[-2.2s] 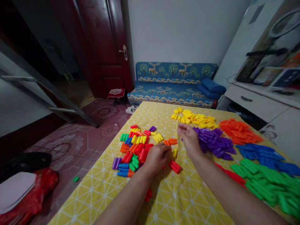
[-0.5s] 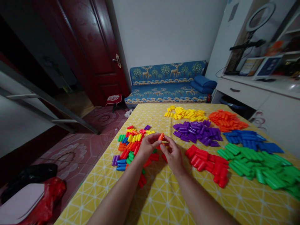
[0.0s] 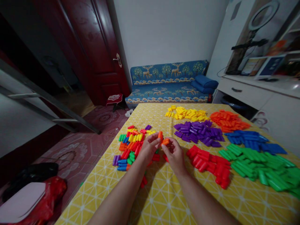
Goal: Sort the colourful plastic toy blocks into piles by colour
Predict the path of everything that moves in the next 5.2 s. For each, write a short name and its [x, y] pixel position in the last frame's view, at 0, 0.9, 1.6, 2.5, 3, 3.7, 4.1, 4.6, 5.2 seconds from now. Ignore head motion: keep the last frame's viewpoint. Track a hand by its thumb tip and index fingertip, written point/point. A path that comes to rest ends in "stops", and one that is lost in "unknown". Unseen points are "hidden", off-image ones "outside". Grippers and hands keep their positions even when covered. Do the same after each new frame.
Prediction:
orange block: [165, 142] [162, 142] [166, 145] [168, 144] [168, 143] [167, 144] [169, 142] [183, 144] [184, 109]
orange block: [160, 135] [161, 140] hidden [165, 143] [165, 143] [164, 143] hidden hidden hidden
wide yellow block: [153, 134] [153, 134] [153, 134] [153, 134] [154, 134] [159, 141] [162, 140] [173, 139] hidden
left hand: [162, 139]/[160, 134] [147, 130]/[155, 126] [160, 148]/[164, 143] [158, 140]/[159, 134] [158, 143]/[157, 131] [160, 144]/[160, 137] [162, 145]/[163, 137] [162, 139]/[161, 134] [159, 141]/[160, 142]
right hand: [164, 144]/[166, 139] [163, 147]/[164, 138] [168, 148]/[163, 143] [167, 145]/[166, 143] [166, 145]/[166, 145] [165, 145]/[165, 145] [167, 142]/[167, 140] [175, 139]/[176, 136] [179, 110]/[180, 109]

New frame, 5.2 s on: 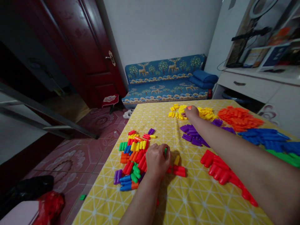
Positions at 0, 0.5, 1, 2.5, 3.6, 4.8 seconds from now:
orange block: [189, 108] [189, 136] [183, 154] [188, 164] hidden hidden
orange block: hidden hidden hidden [197, 159] [178, 150] [178, 150]
red block: [180, 171] [180, 171] [180, 171] [180, 171] [180, 171] [177, 157]
green block: [165, 151] hidden hidden [171, 161] stops
left hand: [167, 149]/[168, 150] [175, 156]/[177, 144] [175, 156]/[174, 139] [160, 143]/[164, 135] [160, 144]/[166, 143] [170, 157]/[172, 152]
right hand: [184, 109]/[185, 108] [183, 138]/[185, 133] [179, 157]/[180, 145] [188, 152]/[189, 149] [184, 158]/[179, 151] [181, 162]/[174, 151]

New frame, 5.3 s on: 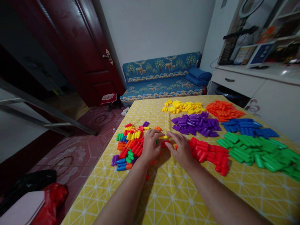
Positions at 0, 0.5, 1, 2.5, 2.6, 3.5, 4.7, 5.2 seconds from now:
orange block: hidden hidden hidden hidden hidden hidden [222, 145] [239, 109]
left hand: [161, 140]/[166, 135] [149, 130]/[157, 126] [151, 131]/[161, 128] [159, 138]/[159, 135] [158, 138]/[159, 135] [169, 143]/[169, 137] [163, 137]/[167, 138] [163, 137]/[167, 137]
right hand: [167, 142]/[166, 133] [169, 140]/[169, 138] [169, 141]/[168, 139] [167, 148]/[160, 143] [167, 146]/[161, 143] unknown

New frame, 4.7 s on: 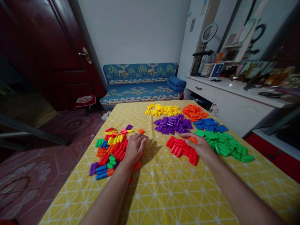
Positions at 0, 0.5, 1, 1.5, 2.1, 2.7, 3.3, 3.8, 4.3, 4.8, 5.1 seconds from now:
orange block: [193, 140] [204, 111] hidden hidden hidden hidden hidden hidden hidden hidden hidden
green block: hidden hidden hidden hidden [137, 142] [146, 140] [145, 140] [145, 138] [145, 138] [146, 142] [145, 142]
bunch of mixed-colour blocks: [111, 151] [111, 151] [111, 151] [111, 151] [115, 152] [127, 150] [128, 146] [129, 142] [126, 139] stops
left hand: [146, 138]/[149, 138] [146, 138]/[150, 138] [146, 138]/[149, 139] [143, 139]/[148, 137] [109, 135]/[108, 133] [134, 135]/[133, 128] [127, 190]/[135, 154] [135, 145]/[139, 137] [137, 138]/[138, 138] [141, 145]/[143, 138] [141, 144]/[142, 139]
right hand: [184, 139]/[183, 136] [206, 99]/[204, 104] [191, 104]/[187, 106] [150, 138]/[149, 138] [148, 140]/[148, 137] [149, 140]/[148, 133] [150, 141]/[148, 139] [149, 142]/[146, 139] [149, 143]/[146, 134] [148, 144]/[143, 139] [148, 140]/[146, 137]

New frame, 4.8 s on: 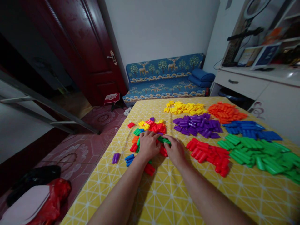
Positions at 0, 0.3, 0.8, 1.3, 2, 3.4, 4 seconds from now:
green block: [165, 141] [163, 140] [167, 141] [216, 132] outside hidden hidden
orange block: hidden hidden hidden hidden hidden [158, 148] [167, 142]
left hand: [159, 143]/[161, 136] [159, 142]/[160, 137] [161, 138]/[164, 133] [162, 138]/[163, 136] [161, 138]/[163, 136] [154, 137]/[160, 135] [163, 140]/[165, 136]
right hand: [166, 143]/[162, 137] [167, 139]/[164, 136] [164, 142]/[164, 134] [219, 136]/[219, 131] [290, 136]/[284, 133] [167, 143]/[162, 143] [169, 139]/[167, 138]

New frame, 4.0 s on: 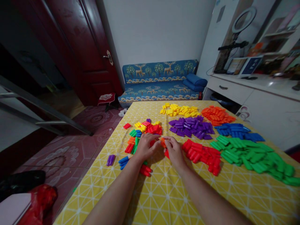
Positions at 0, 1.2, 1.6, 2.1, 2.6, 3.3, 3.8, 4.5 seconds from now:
orange block: [164, 143] [221, 114] hidden hidden hidden hidden hidden hidden
red block: [167, 153] [167, 153] [167, 153] [163, 148] [197, 139] hidden hidden hidden
bunch of red blocks: [154, 129] [154, 129] [154, 129] [154, 129] [154, 129] [154, 129] [149, 136] [158, 148]
left hand: [160, 141]/[161, 137] [157, 138]/[159, 139] [155, 138]/[157, 137] [154, 138]/[157, 137] [154, 138]/[157, 137] [151, 137]/[154, 135] [146, 133]/[147, 127] [153, 142]/[154, 138]
right hand: [165, 140]/[163, 139] [219, 110]/[220, 111] [180, 134]/[178, 130] [163, 150]/[162, 148] [197, 139]/[195, 137] [166, 135]/[163, 129] [152, 138]/[147, 131] [159, 138]/[160, 135]

